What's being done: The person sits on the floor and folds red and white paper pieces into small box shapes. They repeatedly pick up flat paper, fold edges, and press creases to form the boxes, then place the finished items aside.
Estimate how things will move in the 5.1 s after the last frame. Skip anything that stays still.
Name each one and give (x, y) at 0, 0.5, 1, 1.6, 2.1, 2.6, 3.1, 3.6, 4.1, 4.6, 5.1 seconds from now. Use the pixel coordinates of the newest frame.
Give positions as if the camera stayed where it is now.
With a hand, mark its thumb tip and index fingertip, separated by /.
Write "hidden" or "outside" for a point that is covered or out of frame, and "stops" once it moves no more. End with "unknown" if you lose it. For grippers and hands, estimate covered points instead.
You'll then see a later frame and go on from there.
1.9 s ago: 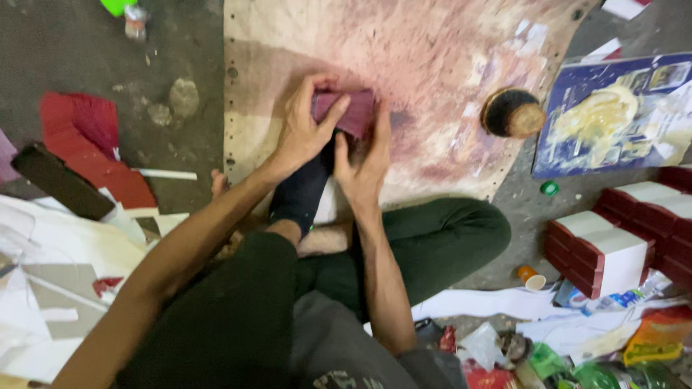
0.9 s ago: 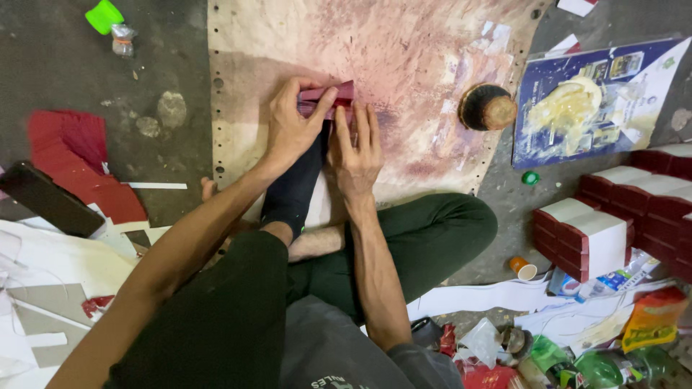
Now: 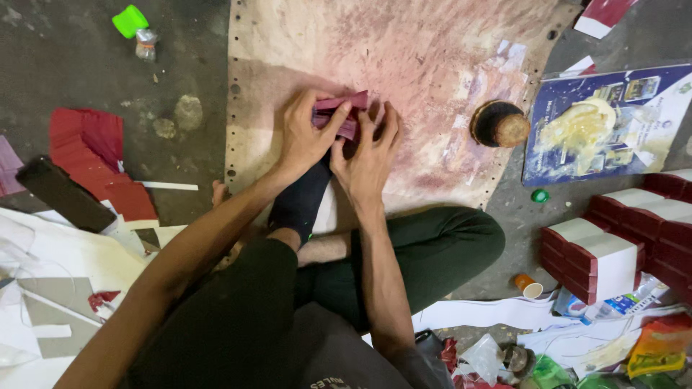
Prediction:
left hand: (346, 105)/(330, 100) (337, 117)/(332, 97) (341, 115)/(332, 98) (344, 113)/(334, 99) (347, 115)/(335, 101) (348, 114)/(334, 100) (348, 109)/(334, 100) (347, 109)/(335, 101) (340, 116)/(333, 95) stops

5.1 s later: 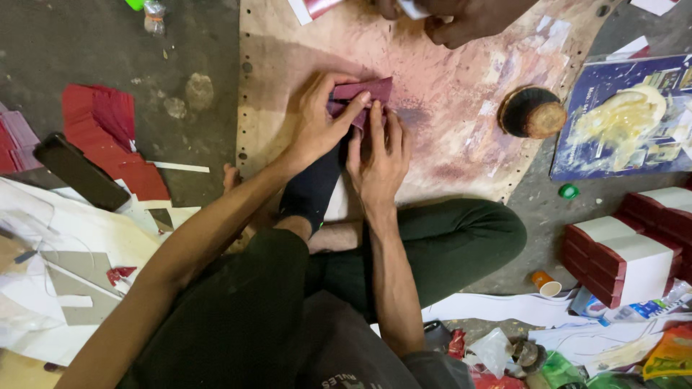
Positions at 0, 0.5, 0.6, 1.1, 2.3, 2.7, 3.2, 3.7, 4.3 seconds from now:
right hand: (358, 133)/(376, 104) (362, 127)/(374, 105) (361, 128)/(375, 106) (356, 130)/(378, 105) (363, 132)/(380, 115) (362, 131)/(418, 106) (354, 128)/(412, 94) (360, 140)/(379, 112) (360, 138)/(378, 111)

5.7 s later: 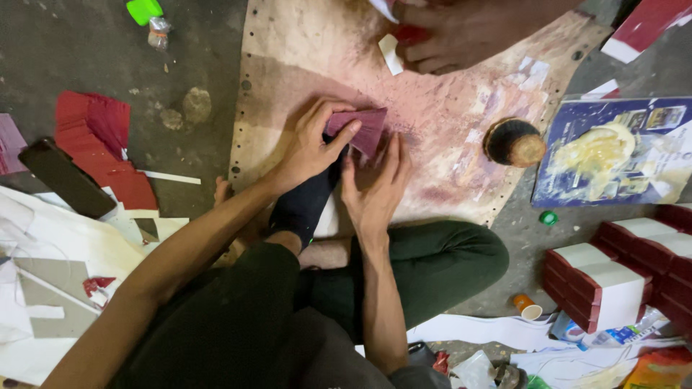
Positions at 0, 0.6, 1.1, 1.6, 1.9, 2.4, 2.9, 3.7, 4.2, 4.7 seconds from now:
left hand: (356, 126)/(348, 108) (356, 126)/(349, 109) (353, 126)/(351, 96) (348, 120)/(347, 104) (347, 111)/(348, 100) (346, 117)/(345, 105) (350, 117)/(347, 100) (356, 118)/(353, 91) (350, 111)/(349, 92) (354, 117)/(352, 96)
right hand: (348, 159)/(395, 132) (349, 165)/(373, 137) (349, 152)/(415, 115) (352, 152)/(411, 114) (349, 149)/(381, 111) (353, 146)/(402, 113) (352, 145)/(396, 107) (353, 134)/(395, 97) (339, 151)/(380, 129) (357, 136)/(400, 100)

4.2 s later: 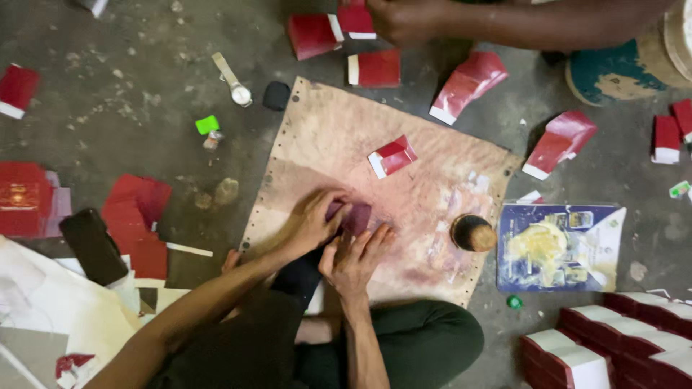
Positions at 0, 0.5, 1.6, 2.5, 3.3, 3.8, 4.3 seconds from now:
stack of red and white paper sleeves: (351, 216) (351, 215) (353, 206) (341, 200) (347, 205) (352, 213) (355, 202)
right hand: (335, 237)/(369, 220) (349, 227)/(383, 202) (326, 247)/(352, 214) (348, 221)/(367, 193) (347, 214)/(377, 193) (355, 223)/(398, 207) (333, 236)/(359, 202)

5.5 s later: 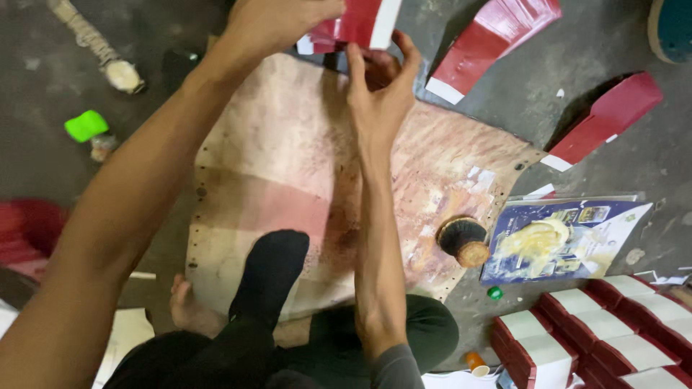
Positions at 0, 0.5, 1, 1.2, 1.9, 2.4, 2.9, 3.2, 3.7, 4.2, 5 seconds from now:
stack of red and white paper sleeves: (357, 22) (355, 22) (340, 29) stops
stack of red and white paper sleeves: (487, 43) (487, 43) (478, 48) (435, 58) (334, 233) (311, 198) (338, 199) (329, 204) (310, 216) stops
left hand: (340, 2)/(323, 7) (330, 10)/(310, 16) (289, 17)/(276, 6) (280, 80)/(269, 56) (310, 243)/(319, 217) (306, 206)/(310, 174) (320, 199)/(332, 182) (322, 193)/(335, 185) (317, 192)/(331, 187) (321, 207)/(325, 201) (317, 222)/(325, 199)
right hand: (352, 56)/(394, 37) (480, 48)/outside (472, 46)/outside (448, 73)/(486, 21) (333, 237)/(375, 211) (312, 225)/(369, 187) (344, 200)/(359, 173) (335, 210)/(361, 185) (334, 207)/(345, 191) (342, 205)/(343, 192) (347, 205)/(346, 187)

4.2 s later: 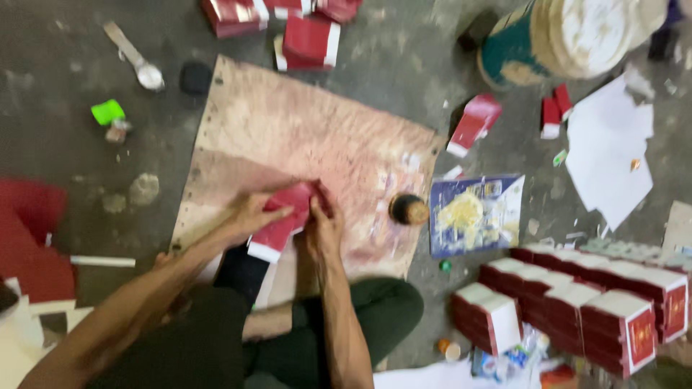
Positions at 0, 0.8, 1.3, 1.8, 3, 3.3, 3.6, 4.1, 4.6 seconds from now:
stack of red and white paper sleeves: (282, 219) (282, 220) (305, 213) (289, 199) (290, 209) (298, 244) (302, 197) (274, 203) (288, 201)
left hand: (290, 211)/(293, 210) (288, 220)/(293, 206) (295, 225)/(308, 201) (285, 219)/(299, 185) (278, 212)/(285, 196) (304, 269)/(296, 236) (291, 209)/(291, 185) (272, 215)/(268, 183) (285, 206)/(285, 190)
right hand: (309, 206)/(309, 191) (313, 204)/(311, 186) (357, 200)/(346, 184) (262, 242)/(301, 198) (293, 213)/(319, 191) (343, 218)/(312, 241) (302, 222)/(301, 194) (312, 229)/(341, 193) (278, 234)/(302, 207)

